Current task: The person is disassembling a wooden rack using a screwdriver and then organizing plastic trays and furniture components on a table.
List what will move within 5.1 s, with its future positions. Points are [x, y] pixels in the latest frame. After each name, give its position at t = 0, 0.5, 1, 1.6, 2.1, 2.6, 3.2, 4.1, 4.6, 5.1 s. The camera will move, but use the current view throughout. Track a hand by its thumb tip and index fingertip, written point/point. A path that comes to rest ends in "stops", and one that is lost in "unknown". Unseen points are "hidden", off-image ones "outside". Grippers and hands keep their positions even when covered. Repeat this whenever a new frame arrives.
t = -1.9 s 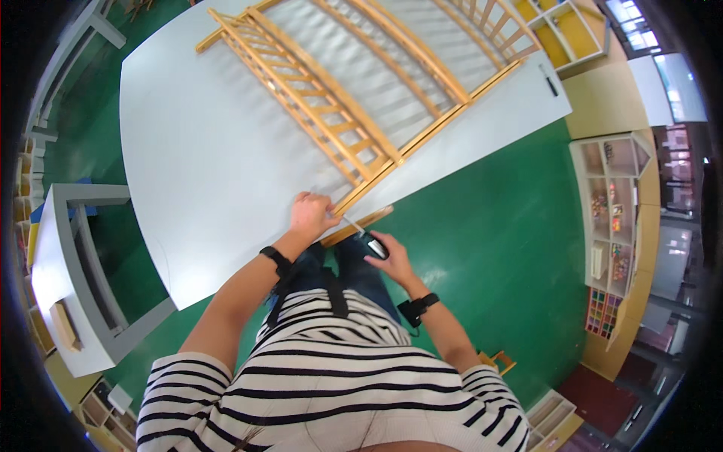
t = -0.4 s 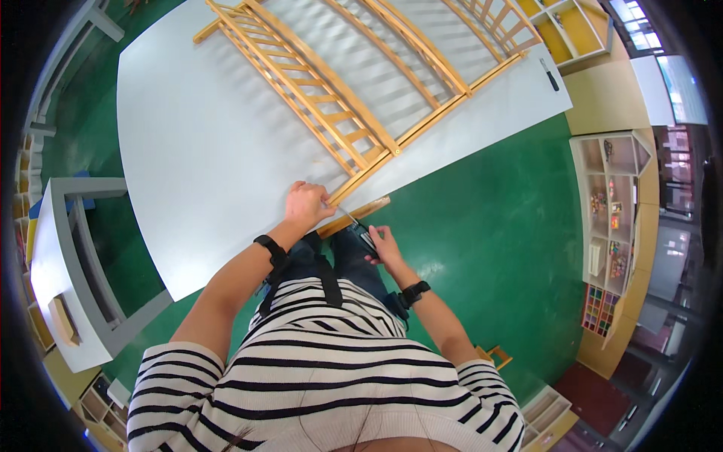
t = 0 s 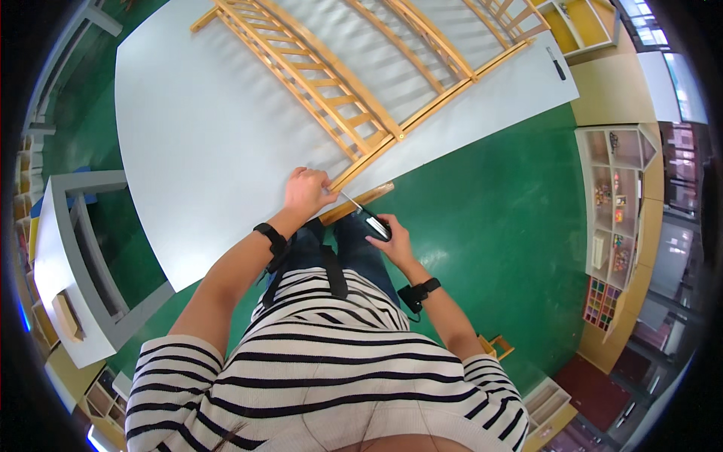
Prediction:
wooden slatted rack: [367, 56] [360, 94] [361, 96] [366, 95] [368, 103] stops
dark green multi-bit screwdriver: [375, 225] [374, 208] [369, 222] [371, 218] [376, 220] stops
left hand: [335, 191]/[326, 184] [336, 186]/[326, 179] [337, 188]/[326, 181] [336, 188]/[327, 181] [314, 182]/[315, 168] [322, 173]/[323, 168] [328, 177]/[331, 175] stops
right hand: [370, 232]/[380, 216] [383, 205]/[384, 206] [374, 216]/[370, 222] [366, 220]/[374, 216] [378, 206]/[371, 219] stops

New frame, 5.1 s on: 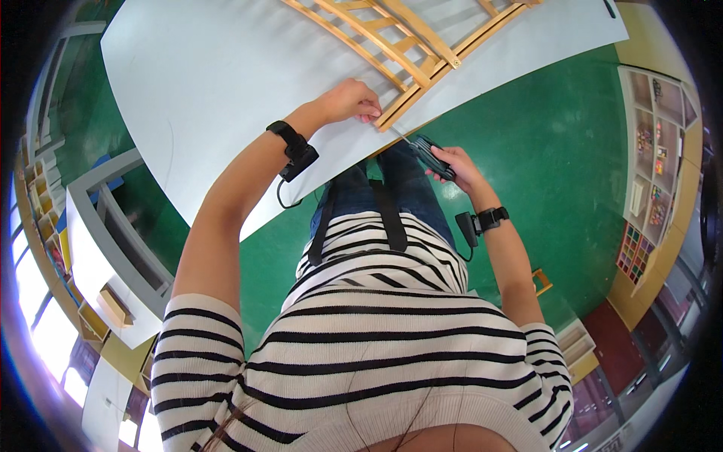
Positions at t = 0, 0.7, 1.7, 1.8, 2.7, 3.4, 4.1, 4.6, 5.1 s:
left hand: [376, 109]/[377, 110] [372, 112]/[376, 104] [374, 109]/[377, 104] [374, 110]/[378, 105] [371, 117]/[378, 111] [386, 126]/[372, 115] [380, 127]/[369, 120] stops

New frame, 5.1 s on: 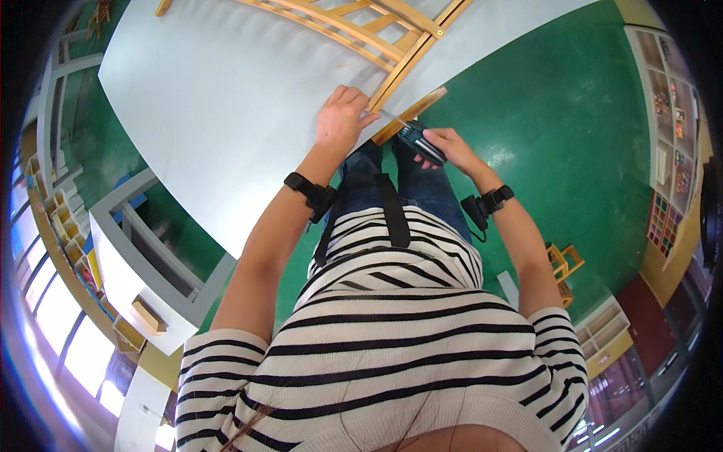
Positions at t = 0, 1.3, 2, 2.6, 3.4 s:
right hand: [424, 130]/[418, 141] [425, 124]/[418, 138] [422, 149]/[428, 123] [432, 119]/[422, 133] [427, 142]/[432, 115]

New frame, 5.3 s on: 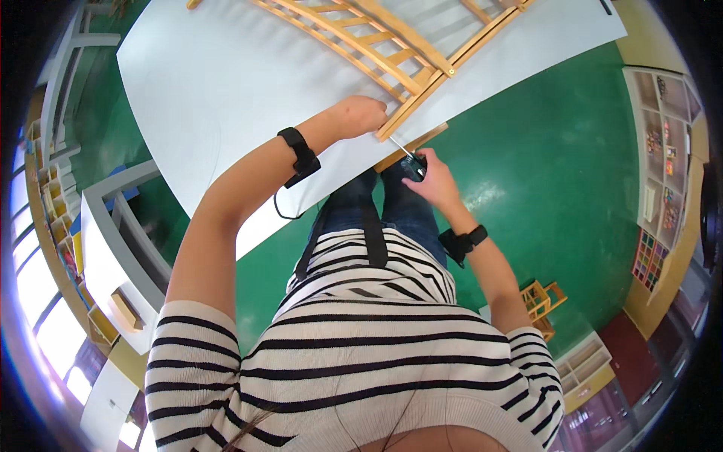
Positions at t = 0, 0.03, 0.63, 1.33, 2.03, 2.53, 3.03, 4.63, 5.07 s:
wooden slatted rack: [398, 29] [399, 29] [403, 32] outside outside outside outside outside outside
dark green multi-bit screwdriver: [413, 166] [415, 166] [427, 172] [457, 184] [585, 143] [551, 31] [542, 20] [543, 25] [552, 23]
left hand: [375, 121]/[372, 121] [375, 121]/[372, 121] [375, 122]/[369, 120] [399, 133]/[386, 115] [453, 96]/[440, 88] [487, 40]/[477, 25] [483, 40]/[469, 34] [483, 2]/[467, 6] outside/[473, 4]
right hand: [405, 174]/[418, 150] [406, 172]/[421, 151] [417, 165]/[418, 172] [453, 195]/[454, 182] [587, 116]/[577, 133] [531, 15]/outside [519, 12]/[521, 6] [526, 9]/outside [533, 4]/outside

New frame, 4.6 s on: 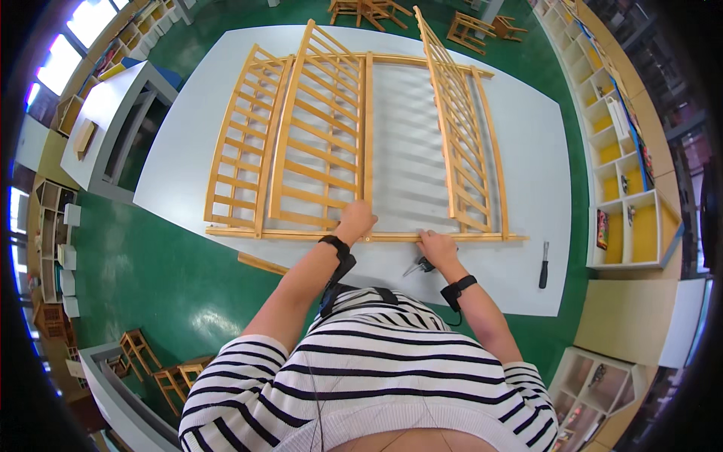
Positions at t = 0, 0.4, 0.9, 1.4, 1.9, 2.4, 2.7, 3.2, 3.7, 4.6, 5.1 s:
wooden slatted rack: [359, 141] [358, 142] [357, 143] [348, 145] [353, 147] [356, 151] [373, 154] [383, 157] [394, 170] [384, 170] [383, 175]
dark green multi-bit screwdriver: [424, 263] [428, 265] [425, 265] [430, 264] [429, 266] [430, 272] [453, 278] [453, 281] [458, 286] [490, 274] [492, 271]
left hand: [376, 213]/[362, 208] [373, 210]/[360, 209] [374, 214]/[363, 210] [377, 212]/[365, 210] [381, 217]/[369, 212] [349, 213]/[339, 210] [344, 214]/[327, 208] [334, 213]/[317, 207] [379, 240]/[376, 223] [393, 242]/[385, 234] [394, 249]/[389, 234]
right hand: [419, 241]/[423, 232] [422, 239]/[427, 234] [421, 238]/[427, 236] [424, 238]/[430, 232] [424, 240]/[430, 236] [432, 246]/[437, 236] [463, 257]/[470, 240] [464, 256]/[469, 240] [465, 259]/[468, 242] [486, 253]/[490, 238] [488, 251]/[491, 243]

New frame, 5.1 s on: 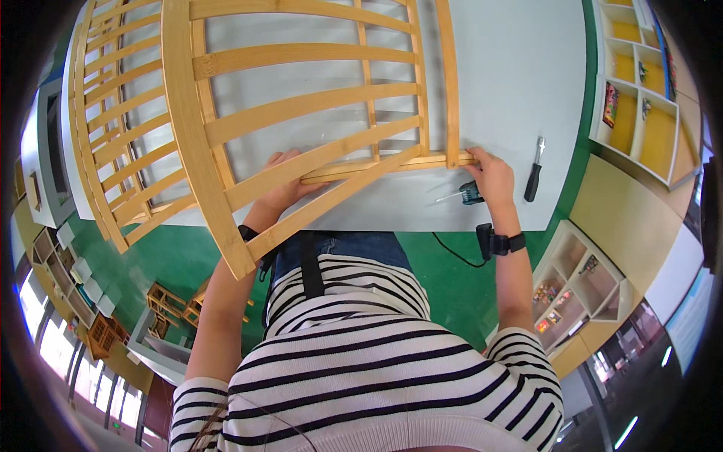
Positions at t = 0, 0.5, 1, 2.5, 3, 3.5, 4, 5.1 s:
wooden slatted rack: [254, 107] [255, 99] [241, 61] [281, 61] [296, 61] [311, 54] [330, 79] [303, 41]
dark green multi-bit screwdriver: [470, 193] [469, 187] [464, 254] [565, 213] [571, 212] [574, 208] [593, 199] outside
left hand: [322, 179]/[312, 158] [319, 171]/[307, 159] [326, 157]/[314, 142] [454, 110]/[433, 105] [458, 145]/[439, 135] [448, 173]/[429, 162] [453, 142]/[431, 135] [443, 197]/[419, 218]
right hand: [466, 162]/[472, 149] [466, 157]/[473, 145] [468, 229]/[471, 225] [563, 213]/[562, 208] [568, 209]/[567, 206] [570, 206]/[568, 202] [588, 198]/[587, 193] outside

